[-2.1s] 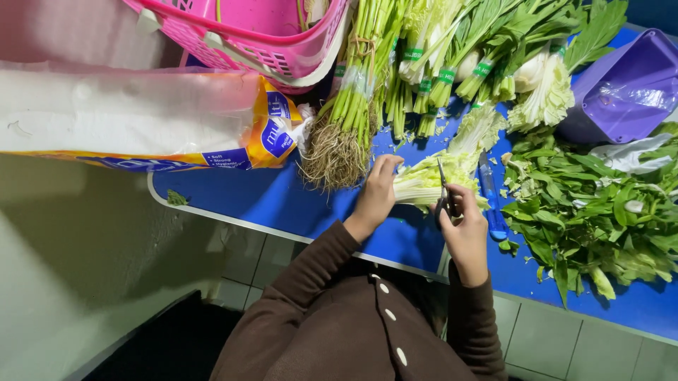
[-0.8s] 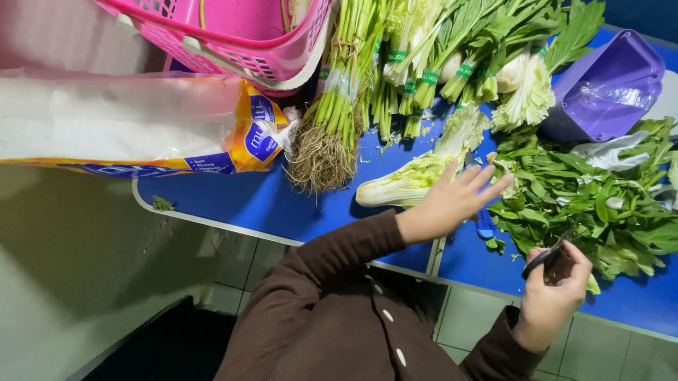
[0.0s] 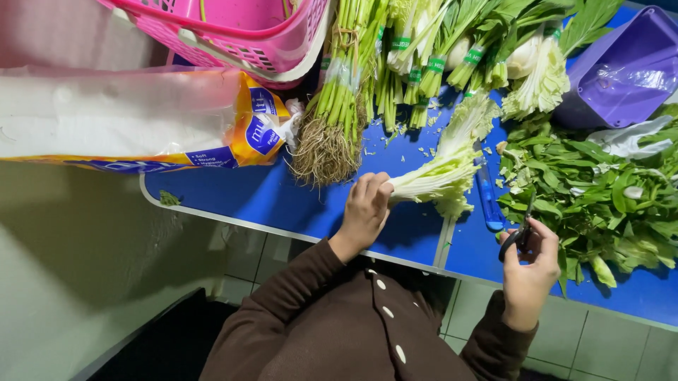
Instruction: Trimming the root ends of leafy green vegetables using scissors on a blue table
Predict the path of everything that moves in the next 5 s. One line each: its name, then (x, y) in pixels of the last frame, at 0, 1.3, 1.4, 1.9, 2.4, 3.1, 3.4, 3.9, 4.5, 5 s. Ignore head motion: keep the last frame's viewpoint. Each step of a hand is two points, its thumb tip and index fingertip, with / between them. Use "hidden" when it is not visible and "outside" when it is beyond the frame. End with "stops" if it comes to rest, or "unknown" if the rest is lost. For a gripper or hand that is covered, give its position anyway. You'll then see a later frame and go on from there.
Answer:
black-handled scissors: (523, 231) (436, 219) (436, 219) (473, 215) (463, 185) (500, 221) (453, 229) (443, 240) (446, 225) (466, 215)
left hand: (384, 201)/(389, 190) (382, 198)/(392, 186) (381, 198)/(393, 186) (380, 199)/(392, 186) (386, 202)/(392, 185) (411, 200)/(410, 170) (432, 188)/(429, 176) (433, 194)/(432, 181) (433, 198)/(433, 187) (432, 190)/(433, 180)
right hand: (507, 235)/(528, 219) (423, 224)/(429, 208) (424, 225)/(430, 210) (450, 211)/(480, 201) (452, 182)/(467, 174) (479, 212)/(509, 207) (436, 225)/(456, 217) (428, 246)/(435, 229) (430, 227)/(438, 212) (445, 211)/(465, 202)

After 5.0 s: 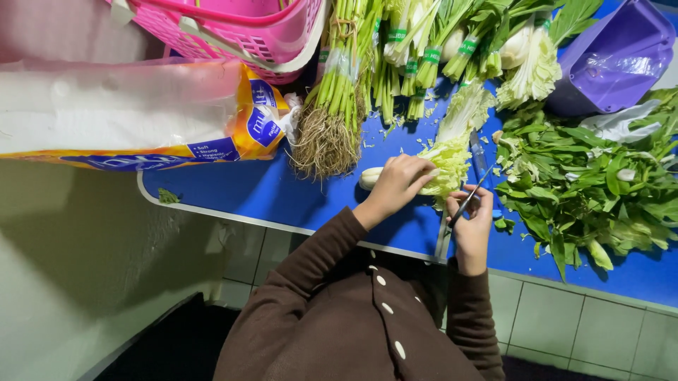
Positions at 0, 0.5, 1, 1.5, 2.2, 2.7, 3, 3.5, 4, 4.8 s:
black-handled scissors: (467, 201) (475, 174) (529, 201) (425, 238) (447, 215) (457, 219) (450, 218) (475, 216) (448, 208) (448, 207)
small napa cabbage head: (428, 176) (426, 175) (422, 177) (422, 176) (419, 183) (419, 186) (423, 191) (424, 165) (420, 161) (415, 167)
left hand: (433, 177)/(434, 167) (430, 181)/(431, 171) (414, 184)/(422, 173) (410, 185)/(398, 157) (396, 204)/(393, 188) (397, 203)/(394, 188) (411, 197)/(407, 176) (399, 182)/(399, 165) (392, 178)/(406, 164) (395, 186)/(409, 180)
right hand: (447, 198)/(466, 188) (464, 175)/(476, 163) (513, 193)/(535, 185) (413, 253)/(415, 229) (428, 224)/(445, 201) (451, 227)/(465, 203) (446, 225)/(460, 204) (470, 224)/(485, 203) (449, 211)/(457, 195) (447, 220)/(454, 199)

